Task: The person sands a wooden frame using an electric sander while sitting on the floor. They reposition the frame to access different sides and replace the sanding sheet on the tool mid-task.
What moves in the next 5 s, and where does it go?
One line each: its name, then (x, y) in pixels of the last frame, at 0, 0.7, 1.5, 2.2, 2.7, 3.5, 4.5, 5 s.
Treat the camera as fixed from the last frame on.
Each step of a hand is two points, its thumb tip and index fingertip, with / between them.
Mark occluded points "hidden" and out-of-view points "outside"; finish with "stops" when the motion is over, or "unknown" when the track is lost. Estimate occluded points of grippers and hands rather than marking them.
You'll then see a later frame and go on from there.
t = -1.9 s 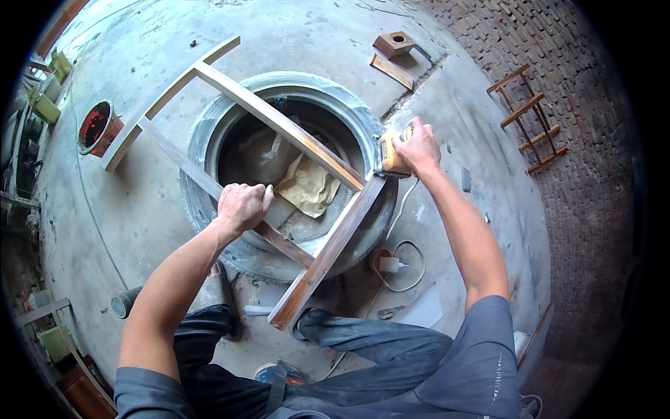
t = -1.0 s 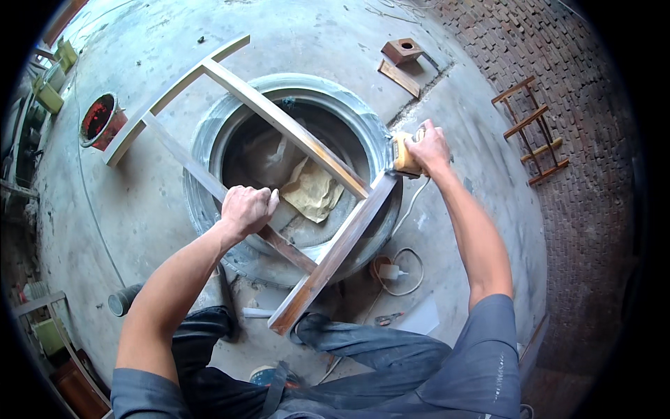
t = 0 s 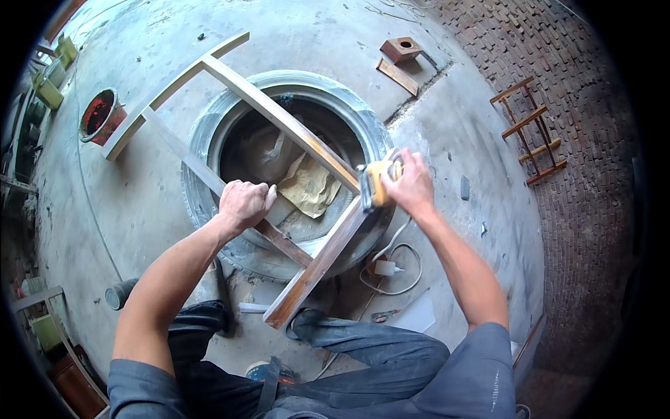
yellow electric palm sander: (379, 183) (384, 181) (319, 154) (366, 200) (308, 143) (291, 128) (293, 134) (361, 194)
right hand: (384, 174)/(396, 158) (384, 177)/(397, 158) (323, 150)/(325, 130) (372, 197)/(374, 178) (315, 135)/(318, 117) (293, 116)/(297, 99) (297, 123)/(300, 106) (368, 189)/(370, 171)

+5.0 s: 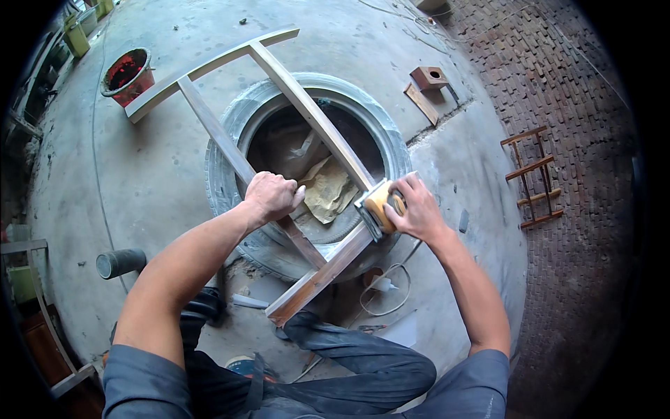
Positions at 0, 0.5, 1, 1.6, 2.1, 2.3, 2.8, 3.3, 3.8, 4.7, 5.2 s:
yellow electric palm sander: (381, 208) (351, 136) (388, 193) (423, 180) (342, 267) (320, 289) (296, 315) (288, 320) (299, 311) (428, 185) (324, 297)
left hand: (304, 189)/(286, 198) (306, 192)/(286, 200) (305, 186)/(285, 195) (301, 189)/(282, 196) (302, 183)/(285, 190) (304, 183)/(289, 191) (286, 233)/(294, 208) (287, 230)/(295, 209) (283, 226)/(292, 208) (284, 226)/(291, 211) (284, 220)/(291, 207)
right hand: (388, 205)/(393, 189) (357, 122)/(363, 110) (393, 189)/(400, 173) (428, 170)/(441, 162) (348, 268)/(360, 251) (326, 293)/(335, 276) (299, 320)/(305, 306) (290, 325)/(296, 311) (291, 331)/(298, 317) (443, 178)/(451, 179) (328, 299)/(341, 281)

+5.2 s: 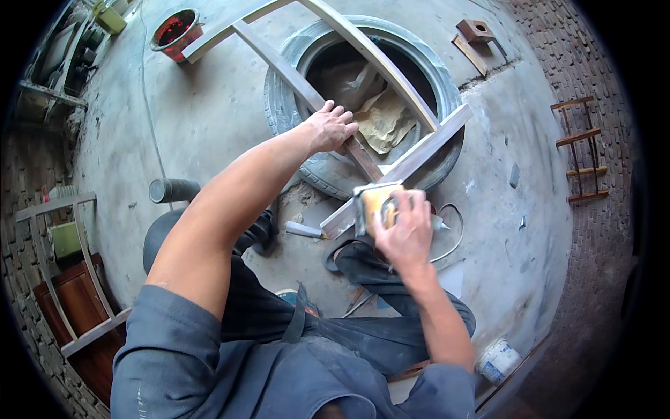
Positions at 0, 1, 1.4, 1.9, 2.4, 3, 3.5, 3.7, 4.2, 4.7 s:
yellow electric palm sander: (379, 209) (392, 194) (357, 224) (365, 217) (362, 213) (418, 166) (400, 184) (410, 172) (416, 169) (384, 199)
right hand: (383, 212)/(396, 193) (394, 197)/(402, 179) (360, 236)/(363, 218) (364, 229)/(369, 211) (363, 224)/(370, 206) (425, 163)/(437, 149) (407, 177)/(421, 161) (414, 168)/(427, 154) (421, 165)/(435, 153) (388, 200)/(396, 185)

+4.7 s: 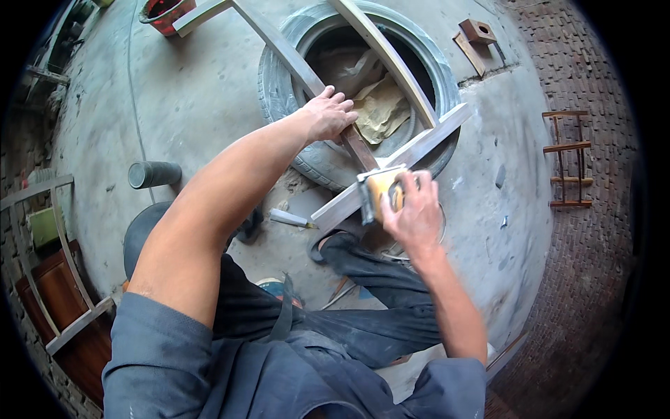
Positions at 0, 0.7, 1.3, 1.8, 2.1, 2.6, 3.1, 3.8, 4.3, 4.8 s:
yellow electric palm sander: (382, 193) (437, 149) (437, 145) (415, 161) (459, 121) (390, 183) (417, 151) (403, 158) (330, 208) (320, 234)
right hand: (386, 195)/(396, 180) (436, 152)/(448, 138) (431, 152)/(433, 138) (411, 166)/(415, 152) (458, 120)/(470, 107) (389, 182)/(401, 162) (419, 158)/(429, 141) (406, 158)/(414, 134) (334, 202)/(336, 178) (324, 244)/(325, 220)

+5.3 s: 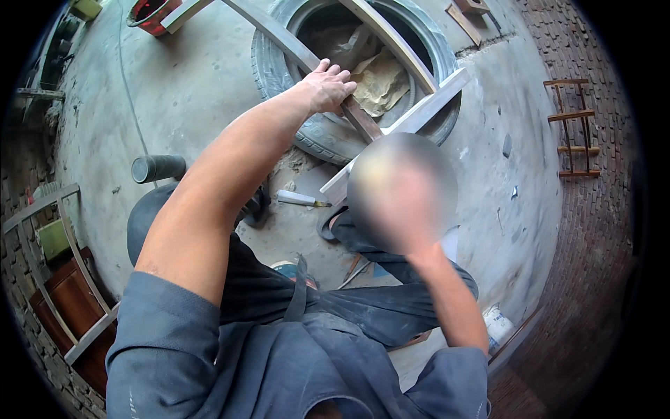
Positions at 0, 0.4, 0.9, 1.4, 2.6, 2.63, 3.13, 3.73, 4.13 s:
yellow electric palm sander: (379, 176) (370, 175) (382, 170) (424, 136) (376, 154) (380, 149) (381, 135) (299, 50) (367, 121)
left hand: (335, 109)/(347, 92) (336, 108)/(347, 92) (335, 104)/(345, 91) (332, 103)/(338, 93) (370, 125)/(369, 95) (383, 129)/(380, 101) (394, 135)/(397, 115) (304, 45)/(295, 24) (382, 113)/(382, 98)
right hand: (376, 191)/(384, 172) (367, 195)/(374, 178) (376, 185)/(392, 167) (435, 137)/(451, 133) (374, 156)/(399, 130) (376, 153)/(405, 126) (402, 190)/(422, 147) (377, 258)/(390, 205) (374, 268)/(377, 213)

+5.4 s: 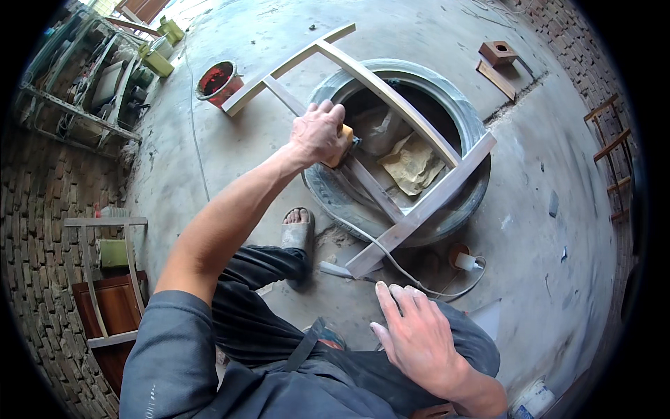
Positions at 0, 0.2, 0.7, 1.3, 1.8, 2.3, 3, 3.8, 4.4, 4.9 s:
yellow electric palm sander: (337, 146) (363, 168) (380, 189) (391, 208) (390, 210) (384, 201) (349, 160) (396, 217) (402, 228) (402, 237)
left hand: (351, 136)/(342, 125) (378, 158)/(370, 146) (388, 185)/(386, 171) (395, 204)/(397, 192) (394, 207)/(397, 194) (389, 198)/(392, 186) (358, 153)/(352, 140) (413, 185)/(397, 180) (354, 326)/(352, 313) (318, 369)/(328, 356)
right hand: (378, 329)/(384, 286) (375, 332)/(379, 289) (374, 331)/(381, 288) (371, 328)/(377, 288) (373, 327)/(380, 287) (372, 325)/(380, 284) (379, 328)/(385, 287) (383, 243)/(421, 193) (412, 234)/(412, 207) (412, 243)/(411, 220)

